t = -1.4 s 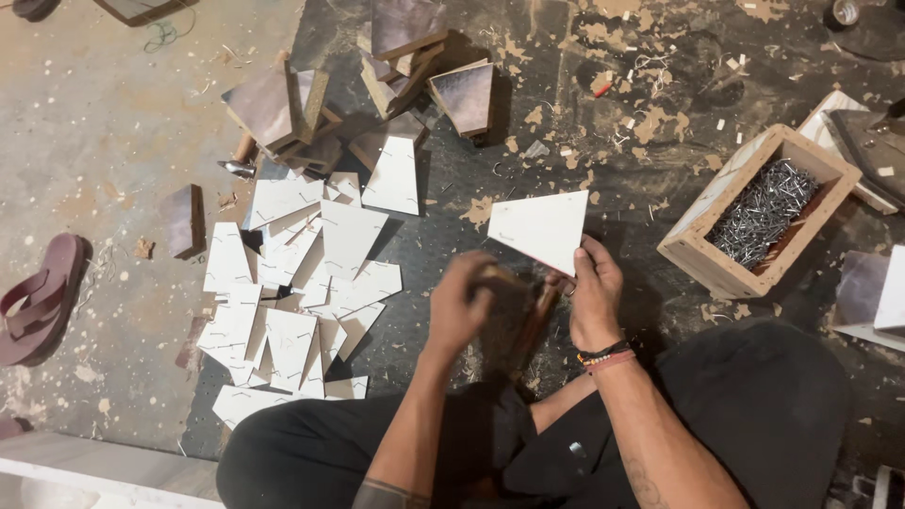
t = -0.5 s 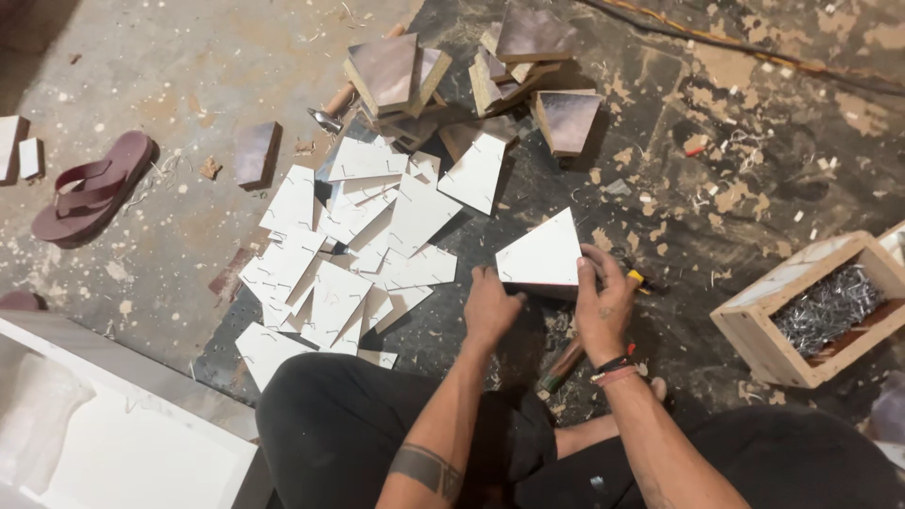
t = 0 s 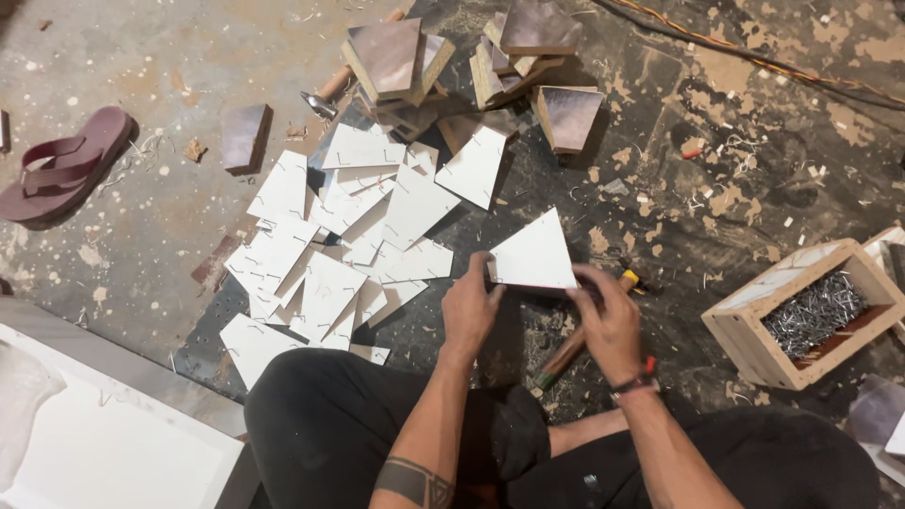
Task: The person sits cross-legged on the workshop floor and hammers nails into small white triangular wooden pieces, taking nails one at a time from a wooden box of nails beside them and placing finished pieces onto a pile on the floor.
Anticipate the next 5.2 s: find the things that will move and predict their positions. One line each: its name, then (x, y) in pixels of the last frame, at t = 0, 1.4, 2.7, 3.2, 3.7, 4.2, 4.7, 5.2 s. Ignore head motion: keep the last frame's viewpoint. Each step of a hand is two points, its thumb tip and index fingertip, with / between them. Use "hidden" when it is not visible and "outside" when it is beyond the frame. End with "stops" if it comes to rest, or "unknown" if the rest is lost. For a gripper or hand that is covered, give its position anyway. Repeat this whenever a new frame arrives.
left hand: (502, 287)/(484, 258) (503, 281)/(498, 268) (517, 194)/(509, 179) (561, 286)/(561, 275) (565, 292)/(564, 282) stops
right hand: (572, 288)/(575, 268) (588, 294)/(592, 287) (579, 303)/(589, 298) (587, 298)/(594, 292) (586, 297)/(592, 291) (585, 297)/(590, 291) (585, 299)/(590, 291) (590, 321)/(623, 309)

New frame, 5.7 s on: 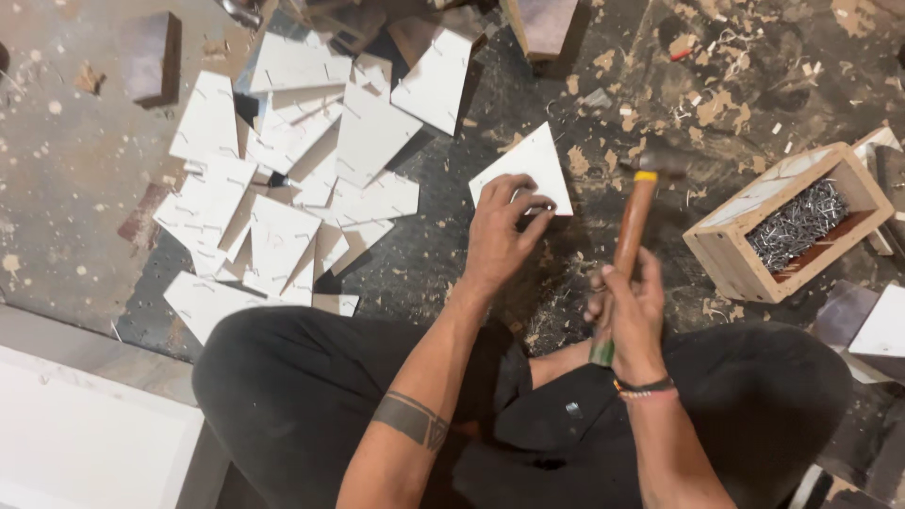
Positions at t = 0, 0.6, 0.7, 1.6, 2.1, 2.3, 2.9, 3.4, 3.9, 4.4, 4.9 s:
white trapezoid panel: (525, 173) (525, 170) (524, 169) (536, 177) (506, 172) (500, 169) (523, 168) (537, 186) stops
purple-brown wooden side piece: hidden hidden hidden hidden (519, 229) (484, 215) (496, 196) (505, 180) stops
wooden-handled hammer with yellow band: (628, 252) (643, 275) (644, 271) (628, 193) (568, 195) (541, 203) (622, 210) stops
left hand: (546, 216)/(546, 206) (549, 217)/(547, 204) (549, 218)/(546, 204) (554, 226)/(549, 197) (509, 215)/(513, 200) (503, 222)/(496, 188) (512, 221)/(503, 184) (518, 223)/(507, 190) (514, 223)/(505, 191) (513, 222)/(502, 192) (532, 218)/(502, 189)
right hand: (609, 273)/(623, 249) (649, 309)/(667, 277) (653, 307)/(670, 275) (611, 226)/(627, 200) (543, 227)/(565, 202) (520, 233)/(536, 209) (558, 221)/(596, 166) (571, 219)/(556, 192) (569, 222)/(550, 194) (565, 221)/(551, 195) (562, 220)/(549, 196)

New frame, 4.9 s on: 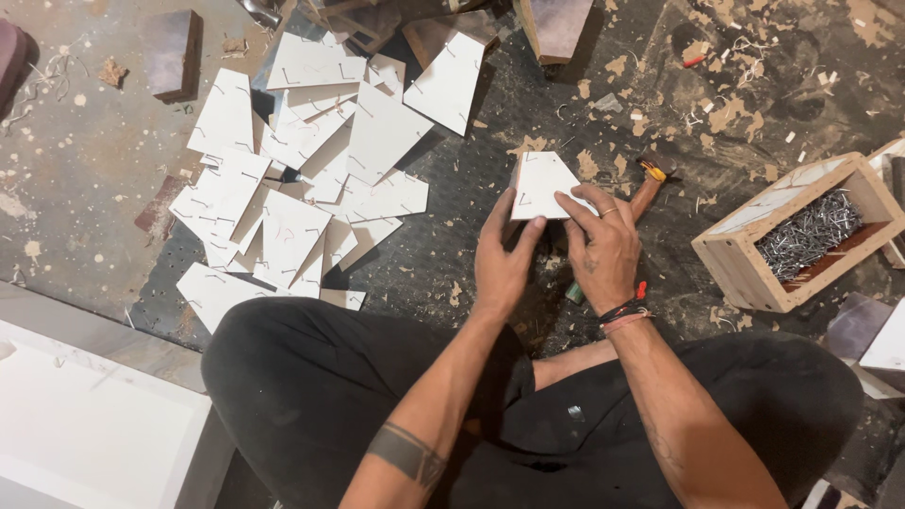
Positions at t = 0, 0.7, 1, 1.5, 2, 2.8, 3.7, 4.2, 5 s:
wooden-handled hammer with yellow band: (632, 213) (632, 213) (632, 213) (632, 213) (632, 213) (632, 213) (625, 228) (622, 228) (587, 240)
right hand: (570, 221)/(558, 197) (571, 226)/(559, 199) (576, 223)/(560, 197) (584, 218)/(566, 192) (580, 221)/(562, 195) (581, 223)/(561, 195) (605, 245)/(644, 217) (633, 280)/(636, 236) (620, 281)/(620, 230)

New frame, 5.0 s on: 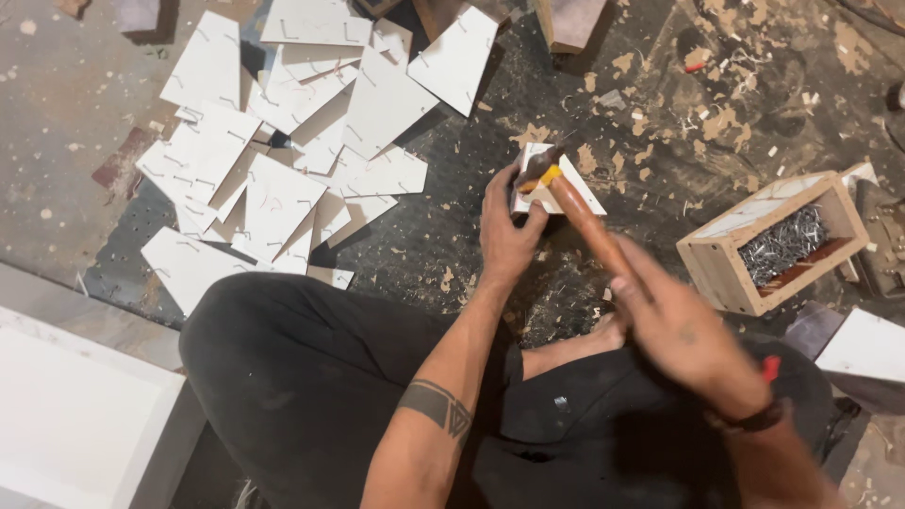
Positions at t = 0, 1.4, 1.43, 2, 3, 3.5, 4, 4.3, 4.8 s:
white trapezoid panel: (554, 184) (555, 188) (555, 188) (579, 214) (585, 207) (588, 185) (589, 199) (588, 200) (602, 206)
purple-brown wooden side piece: hidden (515, 185) (515, 186) hidden (564, 243) (575, 225) (575, 237) stops
wooden-handled hammer with yellow band: (594, 233) (635, 215) (639, 214) (649, 218) (650, 156) (639, 129) (642, 145) (644, 149) (602, 240)
left hand: (540, 204)/(514, 167) (546, 211)/(506, 171) (545, 211)/(507, 170) (580, 267)/(534, 210) (547, 144)/(547, 139) (528, 194)/(528, 184) (536, 203)/(539, 196) (538, 206)/(539, 195) (541, 211)/(542, 200)
right hand: (618, 276)/(620, 226) (646, 270)/(645, 231) (645, 270)/(645, 231) (615, 238)/(644, 217) (621, 207)/(648, 166) (625, 180)/(649, 135) (626, 195)/(654, 150) (625, 195)/(653, 155) (624, 292)/(634, 244)

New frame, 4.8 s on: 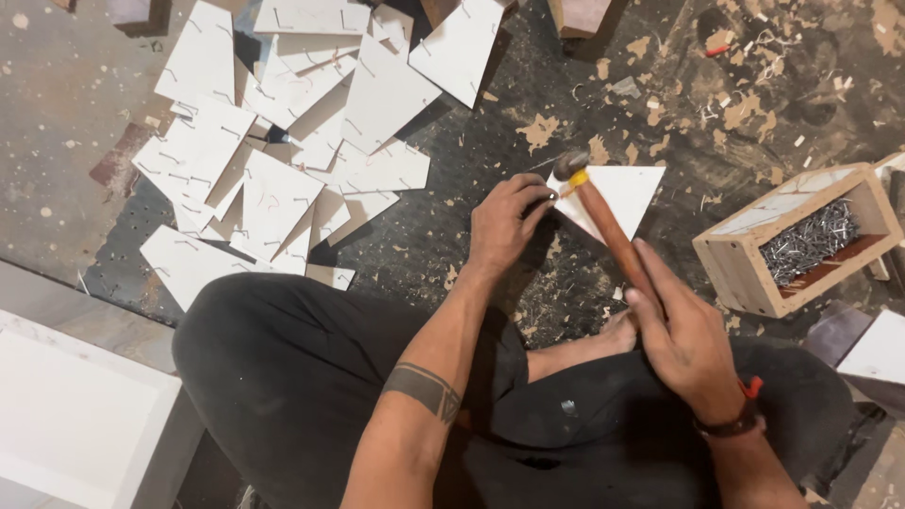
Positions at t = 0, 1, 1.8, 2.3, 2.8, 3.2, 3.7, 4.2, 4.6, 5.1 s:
white trapezoid panel: (614, 199) (619, 199) (614, 188) (595, 179) (597, 180) (599, 180) (598, 174) stops
purple-brown wooden side piece: (583, 238) (595, 233) (595, 227) (575, 219) (577, 220) (579, 222) (589, 217) (589, 218) (597, 221) (587, 217)
wooden-handled hammer with yellow band: (612, 238) (675, 188) (680, 171) (651, 158) (652, 160) (656, 157) (669, 147) (667, 151) (681, 192) (698, 291)
left hand: (549, 205)/(550, 194) (558, 208)/(557, 185) (554, 207)/(553, 184) (536, 192)/(534, 168) (540, 177)/(534, 156) (541, 181)/(543, 154) (545, 196)/(538, 161) (546, 212)/(539, 158) (548, 207)/(541, 157) (552, 205)/(545, 156)
right hand: (635, 293)/(647, 241) (639, 232)/(678, 197) (644, 218)/(687, 182) (624, 209)/(661, 165) (624, 213)/(661, 171) (626, 210)/(664, 168) (641, 199)/(680, 158) (643, 198)/(680, 160) (665, 244)/(691, 200) (672, 321)/(691, 264)

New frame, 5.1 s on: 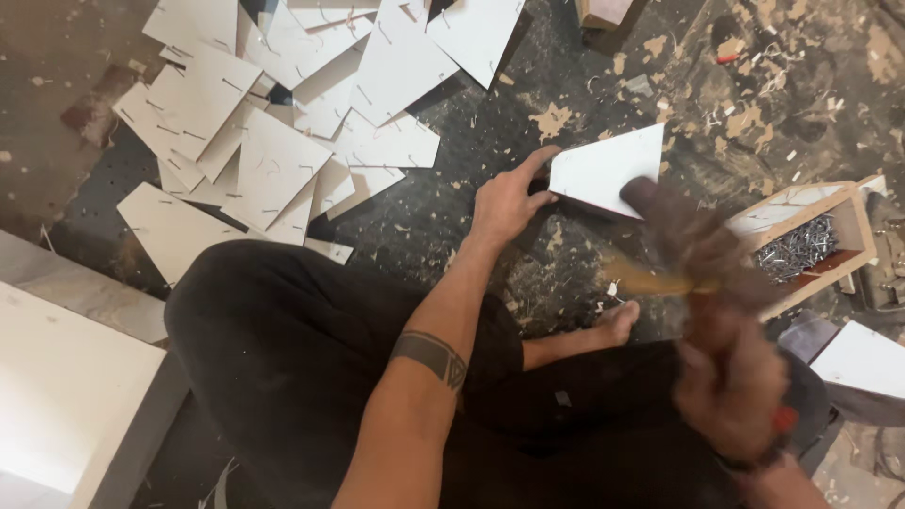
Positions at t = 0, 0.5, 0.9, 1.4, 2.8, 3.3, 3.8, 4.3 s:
white trapezoid panel: (611, 170) (620, 168) (624, 170) (610, 162) (587, 144) (560, 135) stops
purple-brown wooden side piece: (588, 211) (610, 207) (605, 206) (588, 201) (580, 188) (548, 177) stops
wooden-handled hammer with yellow band: (707, 290) (686, 230) (650, 229) (646, 235) (652, 146) (620, 153) (607, 148) (610, 142)
left hand: (555, 196)/(553, 146) (550, 190)/(545, 148) (575, 205)/(553, 149) (553, 190)/(539, 140) (540, 184)/(532, 163) (516, 172)/(503, 143) (521, 172)/(506, 146) (522, 166)/(507, 143)
right hand: (677, 318)/(704, 263) (673, 291)/(695, 250) (640, 282)/(654, 245) (656, 299)/(679, 250) (638, 181)/(644, 163) (599, 194)/(620, 167) (592, 189)/(608, 170) (595, 183)/(613, 165)

